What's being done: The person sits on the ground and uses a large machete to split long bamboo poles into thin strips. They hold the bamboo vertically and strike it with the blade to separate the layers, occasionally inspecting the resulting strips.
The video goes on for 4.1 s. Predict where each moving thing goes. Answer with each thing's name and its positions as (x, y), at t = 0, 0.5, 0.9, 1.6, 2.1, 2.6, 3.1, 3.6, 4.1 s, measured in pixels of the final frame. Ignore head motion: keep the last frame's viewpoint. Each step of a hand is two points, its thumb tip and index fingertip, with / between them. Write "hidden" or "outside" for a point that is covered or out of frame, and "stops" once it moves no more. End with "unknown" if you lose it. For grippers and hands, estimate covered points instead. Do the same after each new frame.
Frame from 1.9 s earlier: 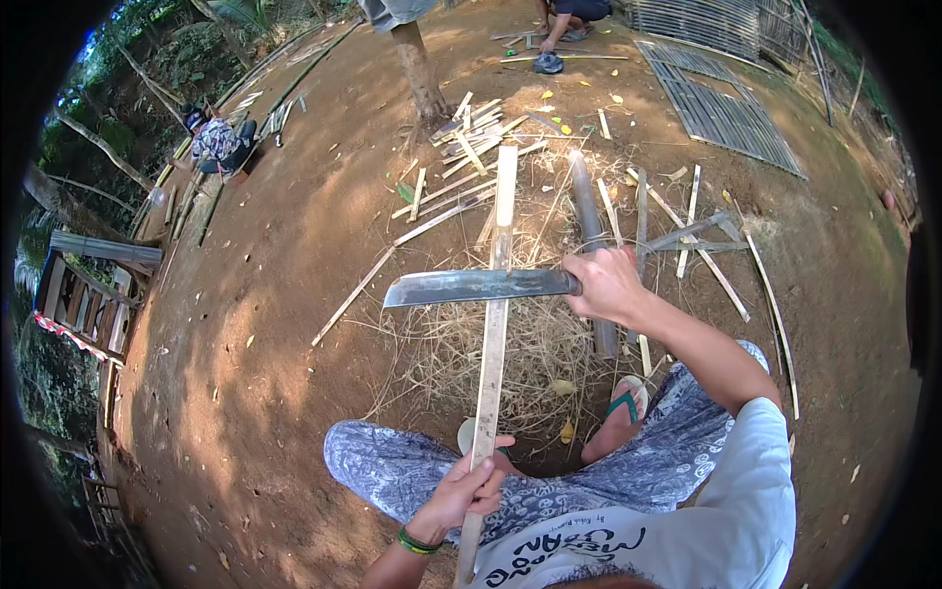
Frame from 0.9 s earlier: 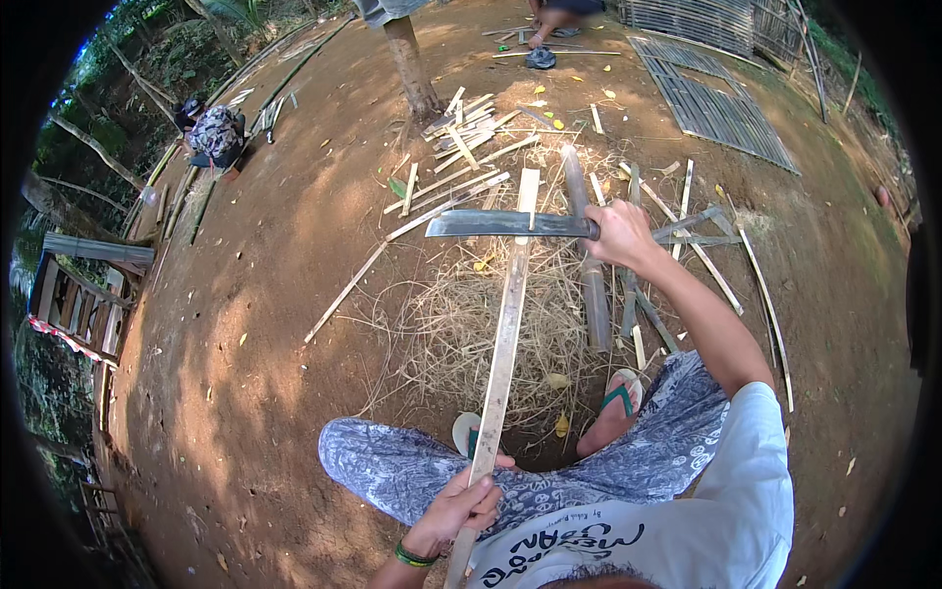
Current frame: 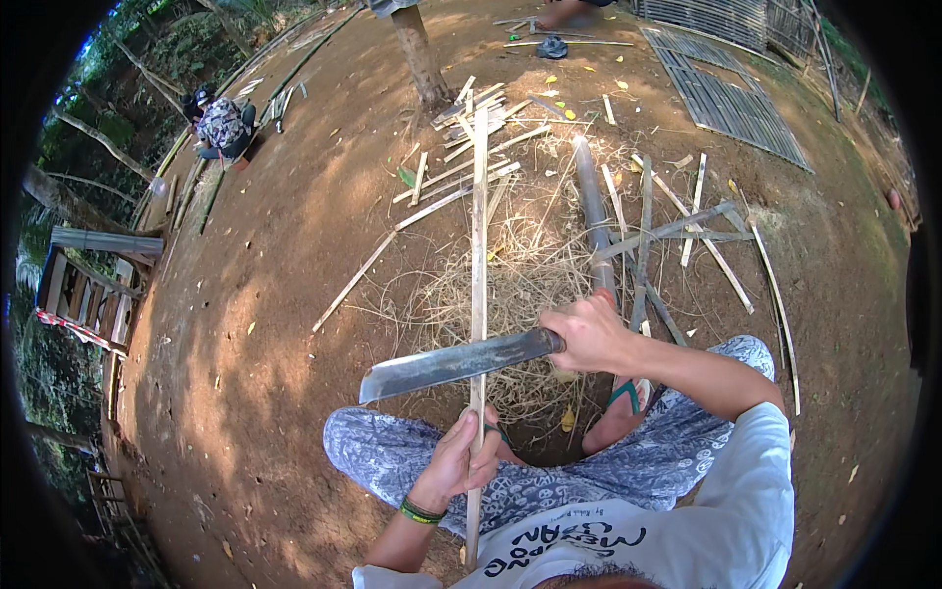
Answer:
machete: (474, 359) (487, 324) (528, 177) (463, 359) (514, 201) (590, 118) (592, 218) (780, 325) (820, 335)
long pale bamboo strip with dark back: (478, 317) (483, 311) (495, 334) (475, 327) (491, 337) (466, 328) (503, 297) (736, 249) (765, 299)
left hand: (464, 412)/(494, 418) (468, 438)/(490, 451) (470, 467)/(489, 480) (458, 403)/(473, 444) (462, 440)/(476, 479) (431, 444)/(443, 475) (432, 329)/(423, 323) (546, 264)/(558, 191) (463, 322)/(457, 265)
right hand: (556, 347)/(557, 333) (568, 291)/(574, 288) (602, 213)/(609, 219) (547, 339)/(552, 328) (592, 243)/(591, 244) (620, 186)/(635, 195) (646, 261)/(645, 245) (768, 355)/(770, 366) (806, 360)/(810, 373)

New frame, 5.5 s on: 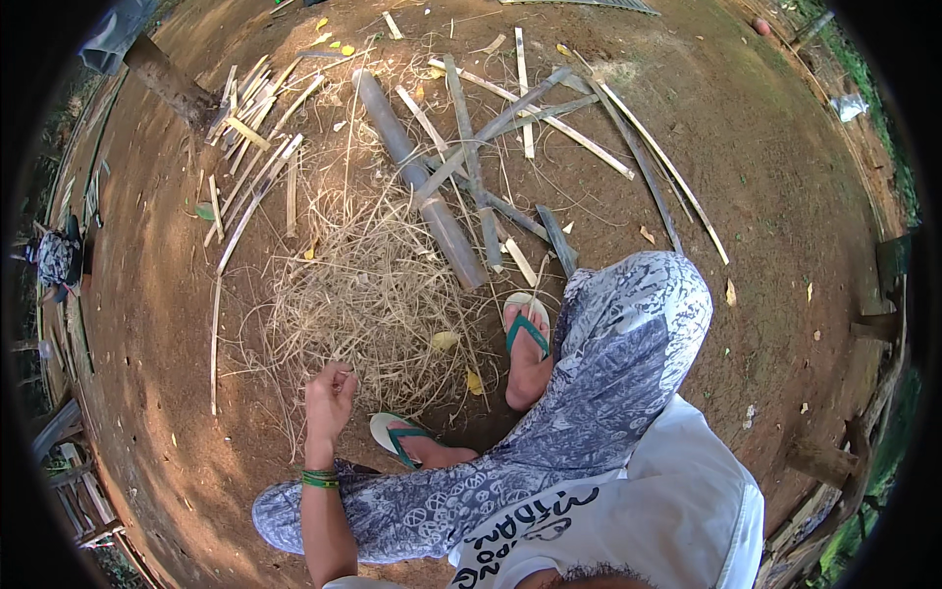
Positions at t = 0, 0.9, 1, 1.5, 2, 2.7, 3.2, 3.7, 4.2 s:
machete: (558, 241) (564, 257) (562, 256) (565, 257) (559, 237) (724, 60) (360, 271) (358, 302) (375, 297)
gray-green bamboo strip: (471, 156) (471, 156) (471, 156) (464, 142) (362, 139) (200, 476) (208, 522) (201, 423) (151, 387)
left hand: (353, 378)/(347, 370) (483, 322)/(474, 306) (487, 315)/(477, 298) (497, 235)/(498, 248) (341, 263)/(342, 278) (214, 523)/(206, 533) (240, 530)/(214, 538) (181, 456)/(179, 462) (82, 462)/(78, 474)
right hand: (510, 346)/(519, 348) (525, 349)/(534, 353) (527, 348)/(536, 352) (533, 346)/(541, 350) (543, 328)/(552, 333) (682, 167)/(681, 169) (465, 399)/(468, 380) (430, 388)/(439, 373) (438, 379)/(454, 370)

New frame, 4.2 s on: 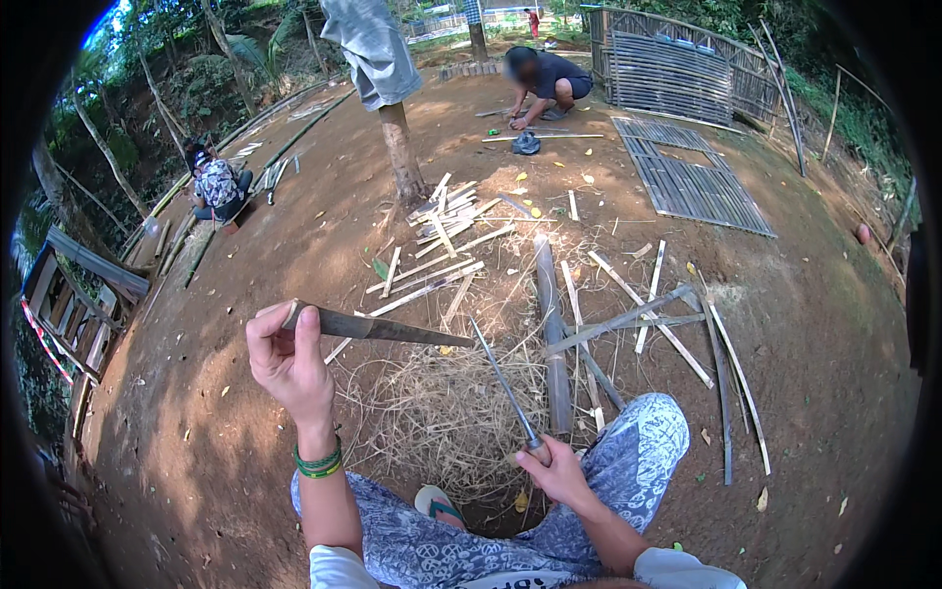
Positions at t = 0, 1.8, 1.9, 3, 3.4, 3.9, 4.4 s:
machete: (506, 387) (448, 374) (446, 374) (444, 377) (445, 384) (458, 373) (434, 391)
gray-green bamboo strip: (386, 330) (391, 399) (391, 399) (393, 396) (388, 399) (395, 407) (392, 407)
left hand: (305, 313)/(293, 313) (382, 437)/(369, 420) (383, 437)/(370, 420) (381, 429)/(370, 416) (364, 426)/(354, 412) (375, 438)/(366, 427) (376, 451)/(367, 440)
right hand: (518, 455)/(528, 458) (475, 475)/(476, 460) (475, 476)/(475, 462) (470, 487)/(472, 481) (479, 488)/(477, 483) (488, 473)/(482, 483) (476, 492)/(473, 497)

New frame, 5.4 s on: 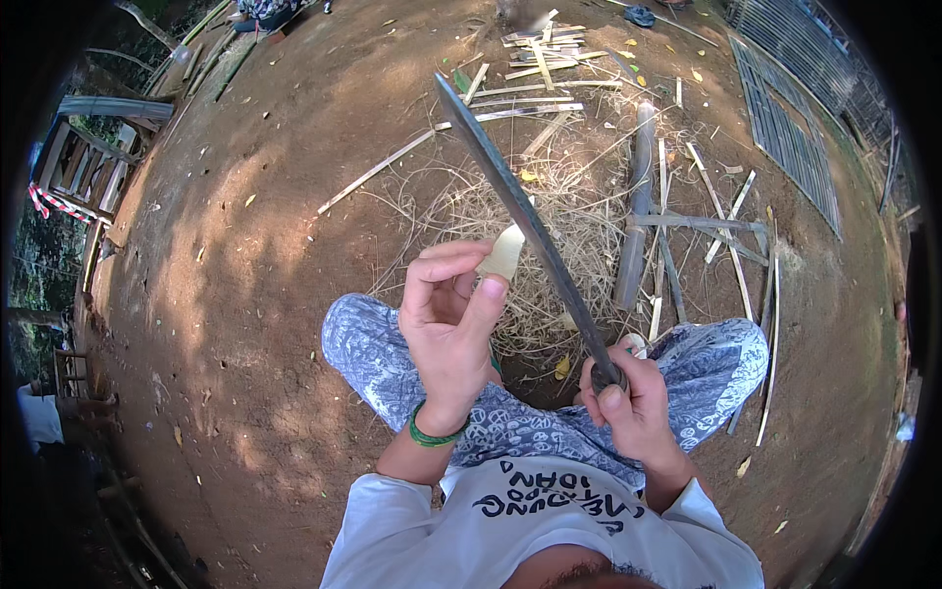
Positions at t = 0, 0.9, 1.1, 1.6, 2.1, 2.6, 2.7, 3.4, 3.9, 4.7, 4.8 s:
machete: (530, 228) (473, 273) (474, 267) (471, 271) (530, 229) (501, 233) (477, 266) (493, 227) (483, 255) (492, 232) (520, 208)
gray-green bamboo strip: (511, 240) (560, 250) (555, 247) (551, 246) (546, 235) (532, 230) (533, 232) (521, 229) (524, 228) (485, 221) (494, 215)
left hand: (495, 277)/(476, 263) (549, 317)/(506, 279) (541, 315)/(503, 292) (530, 318)/(498, 302) (521, 308)/(494, 293) (506, 296)/(483, 288) (507, 295)/(484, 286) (493, 282)/(474, 281) (501, 290)/(483, 290) (427, 268)/(420, 271) (426, 261)/(420, 265)
right hand: (604, 394)/(592, 389) (563, 414)/(578, 375) (564, 414)/(578, 377) (563, 391)/(577, 365) (561, 317)/(560, 343) (551, 320)/(563, 328) (550, 317)/(565, 322) (545, 315)/(552, 329) (548, 314)/(560, 321) (536, 270)/(551, 284) (541, 248)/(556, 268)

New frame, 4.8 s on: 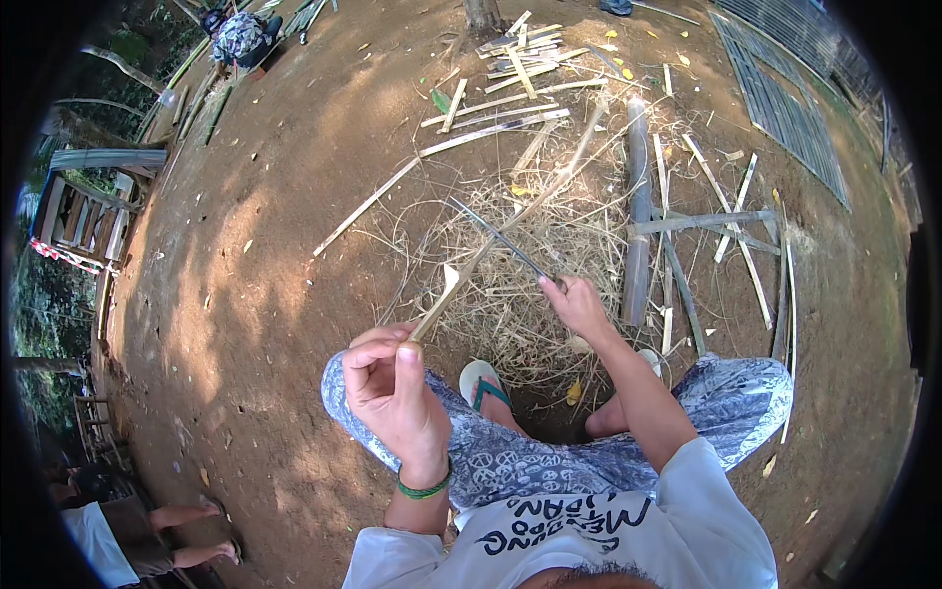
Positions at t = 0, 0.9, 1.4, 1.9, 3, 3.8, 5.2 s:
machete: (505, 241) (419, 287) (484, 249) (455, 288) (516, 281) (514, 266) (532, 270)
gray-green bamboo strip: (458, 284) (441, 282) (451, 271) (488, 299) (527, 316) (524, 336) (525, 326)
left hand: (389, 348)/(385, 352) (351, 329)/(348, 327) (363, 332)/(352, 323) (442, 364)/(415, 314) (526, 368)/(514, 354) (517, 364)/(511, 358) (509, 370)/(500, 361)
right hand: (532, 283)/(551, 300) (506, 341)/(525, 353) (531, 307)/(551, 337) (553, 363)/(579, 379) (571, 371)/(579, 383) (573, 346)/(573, 392) (577, 351)/(582, 388)

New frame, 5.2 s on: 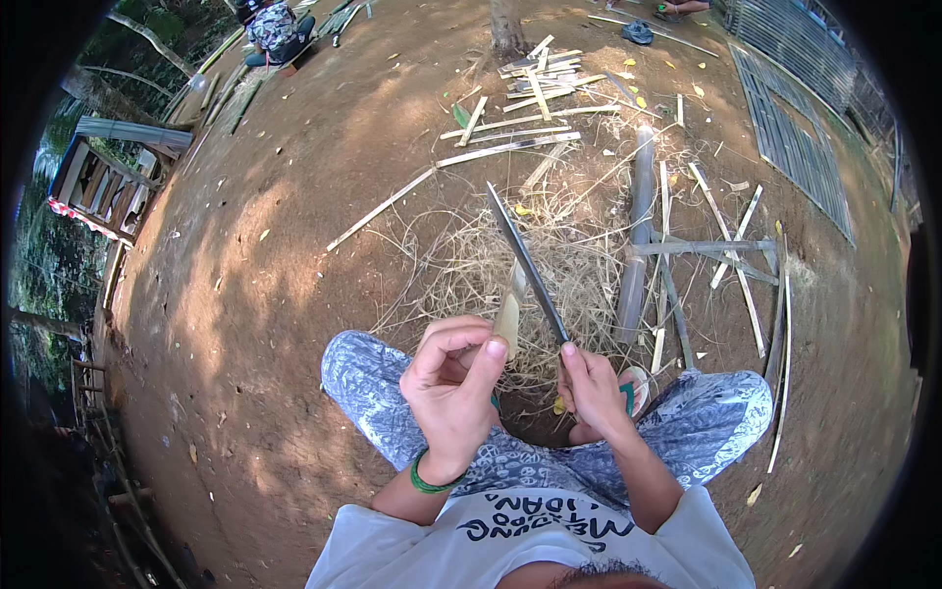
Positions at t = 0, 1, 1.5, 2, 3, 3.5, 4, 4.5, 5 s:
machete: (530, 271) (502, 272) (420, 300) (440, 290) (417, 293) (476, 264) (457, 274) (475, 270) (470, 270)
gray-green bamboo strip: (511, 305) (477, 291) (465, 283) (462, 288) (468, 285) (470, 275) (448, 287) (438, 282) (445, 287)
left hand: (493, 342)/(487, 334) (444, 368)/(438, 355) (407, 342)/(415, 320) (397, 339)/(409, 319) (415, 339)/(424, 321) (407, 339)/(414, 316) (331, 347)/(351, 321) (315, 332)/(333, 313) (304, 328)/(325, 307)
right hand: (564, 348)/(566, 386) (532, 334)/(548, 358) (491, 376)/(505, 382) (488, 364)/(503, 364) (493, 351)/(508, 362) (514, 323)/(533, 345) (506, 340)/(531, 360) (512, 317)/(533, 341) (509, 331)/(526, 360)

